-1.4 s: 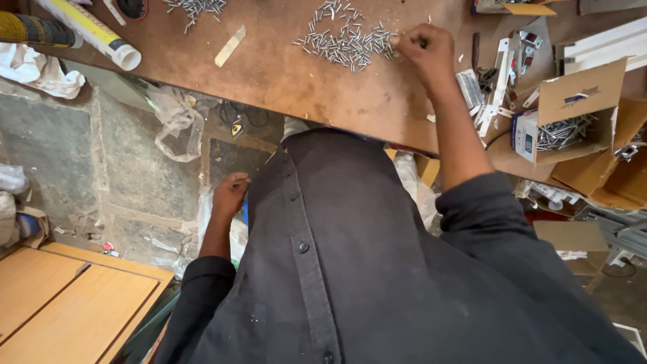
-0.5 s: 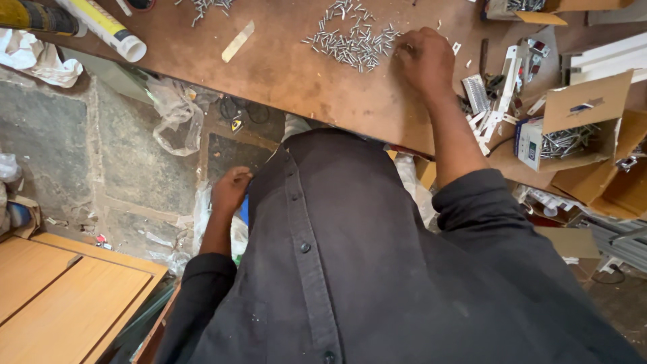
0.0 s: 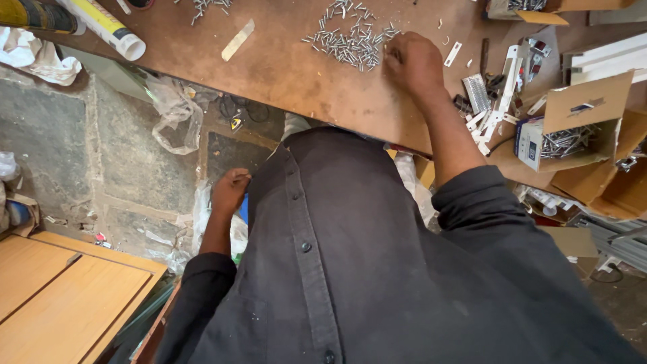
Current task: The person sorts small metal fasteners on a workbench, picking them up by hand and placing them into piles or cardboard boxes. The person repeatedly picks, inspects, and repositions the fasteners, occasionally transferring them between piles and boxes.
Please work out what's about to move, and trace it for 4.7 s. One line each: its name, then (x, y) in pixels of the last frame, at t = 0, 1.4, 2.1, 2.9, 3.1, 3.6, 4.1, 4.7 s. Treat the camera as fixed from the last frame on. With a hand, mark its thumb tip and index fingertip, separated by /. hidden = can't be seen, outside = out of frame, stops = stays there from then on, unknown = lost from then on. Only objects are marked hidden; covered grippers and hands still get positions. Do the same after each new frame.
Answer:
small handful of silver screws: hidden hidden hidden hidden (412, 58) (416, 66) (419, 73) (282, 55)
left hand: (250, 176)/(247, 171) (249, 176)/(249, 171) (247, 172)/(245, 168) (238, 157)/(240, 150) (231, 147)/(231, 141) (209, 136)/(207, 132) (221, 128)/(223, 122) (256, 43)/(276, 49)
right hand: (390, 56)/(389, 50) (439, 57)/(443, 57) (388, 45)/(388, 37) (393, 36)/(386, 37) (421, 43)/(413, 50) (395, 39)/(402, 37) (428, 52)/(421, 57) (295, 40)/(288, 38)

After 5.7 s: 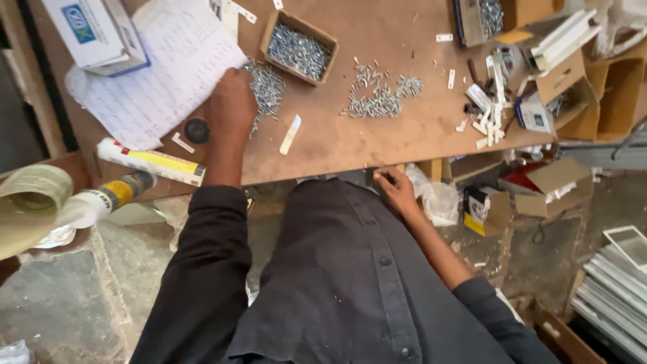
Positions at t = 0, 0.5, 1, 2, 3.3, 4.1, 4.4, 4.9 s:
left hand: (243, 86)/(249, 80) (245, 95)/(250, 85) (325, 147)/(323, 140) (321, 115)/(315, 108) (313, 96)/(306, 90) (313, 102)/(308, 99) (315, 111)/(304, 109) (334, 106)/(332, 104)
right hand: (376, 174)/(375, 173) (369, 173)/(370, 169) (367, 168)/(368, 164) (419, 143)/(415, 144) (425, 97)/(419, 106) (411, 109)/(405, 118) (402, 121)/(394, 129) (399, 158)/(391, 163)

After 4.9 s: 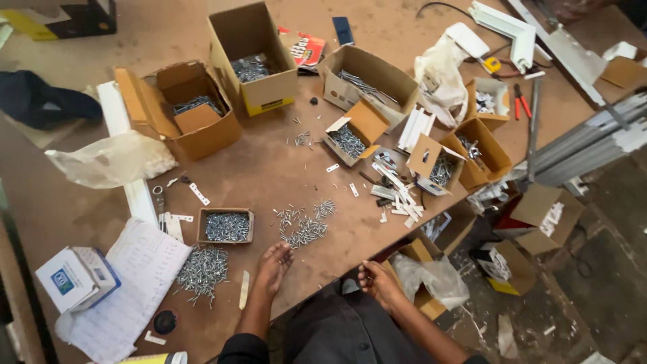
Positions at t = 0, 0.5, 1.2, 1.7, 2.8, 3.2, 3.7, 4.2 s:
left hand: (289, 242)/(288, 241) (332, 256)/(332, 255) (314, 261)/(316, 251) (315, 255)/(328, 251) (338, 263)/(346, 256) (288, 259)/(291, 251) (286, 281)/(288, 275) (305, 321)/(302, 314)
right hand: (365, 259)/(360, 266) (338, 256)/(333, 259) (344, 256)/(340, 250) (343, 255)/(341, 254) (355, 248)/(339, 258) (346, 237)/(337, 249) (379, 74)/(373, 82) (355, 158)/(351, 163)

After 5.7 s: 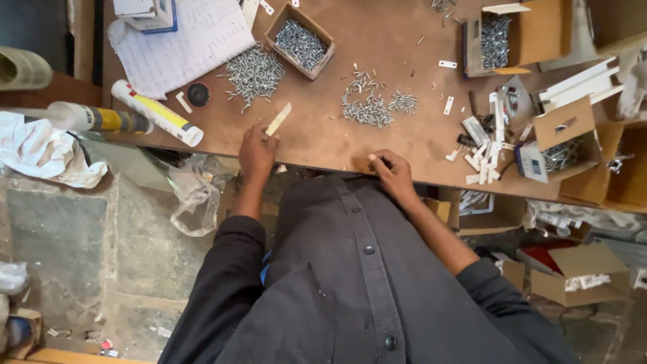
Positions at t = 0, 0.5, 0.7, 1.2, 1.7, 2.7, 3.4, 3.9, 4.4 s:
left hand: (277, 136)/(265, 127) (277, 147)/(271, 144) (278, 146)/(269, 144) (244, 148)/(237, 156) (255, 243)/(254, 249) (269, 257)/(270, 257) (266, 253)/(265, 252) (264, 253)/(264, 253) (271, 265)/(271, 264)
right hand: (373, 158)/(370, 161) (351, 185)/(353, 186) (357, 186)/(357, 187) (395, 150)/(398, 150) (429, 123)/(431, 119) (396, 113)/(396, 106) (429, 95)/(415, 97) (398, 115)/(396, 108) (415, 100)/(413, 99)

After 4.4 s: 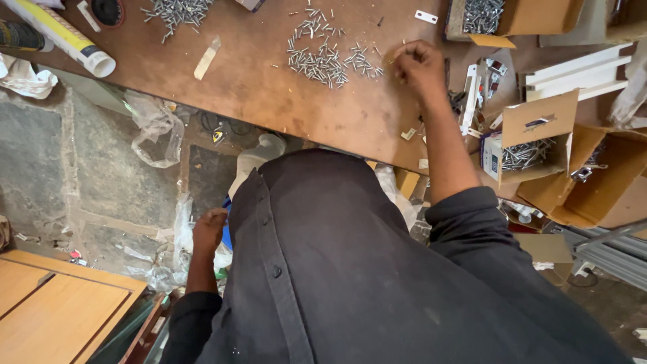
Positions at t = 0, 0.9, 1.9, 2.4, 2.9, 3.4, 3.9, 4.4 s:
few small silver screws: hidden (403, 66) (398, 43) (376, 57) hidden hidden hidden hidden
left hand: (224, 212)/(226, 211) (219, 199)/(220, 196) (224, 205)/(226, 205) (232, 185)/(233, 183) (237, 181)/(242, 179) (253, 166)/(253, 166) (274, 146)/(292, 141) (234, 149)/(259, 146)
right hand: (399, 54)/(397, 53) (411, 66)/(405, 52) (399, 23)/(390, 29) (392, 28)/(368, 30) outside (336, 110)/(337, 103) (342, 167)/(325, 152) (276, 175)/(274, 160)

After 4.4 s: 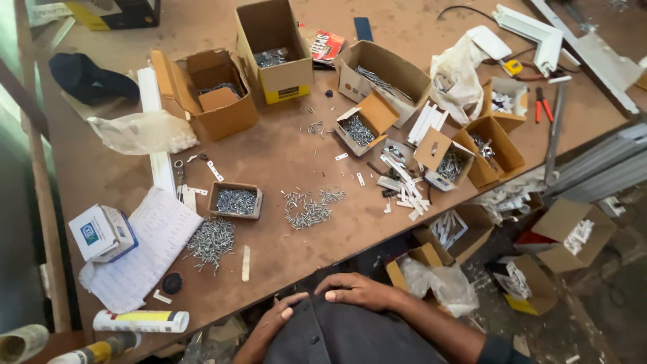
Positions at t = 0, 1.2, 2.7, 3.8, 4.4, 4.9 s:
left hand: (289, 312)/(303, 300) (314, 274)/(331, 273) outside outside stops
right hand: (330, 298)/(321, 294) (298, 323)/(301, 326) (340, 200)/(341, 197) (349, 194)/(351, 193) (353, 211)/(357, 210) (358, 162)/(342, 179)

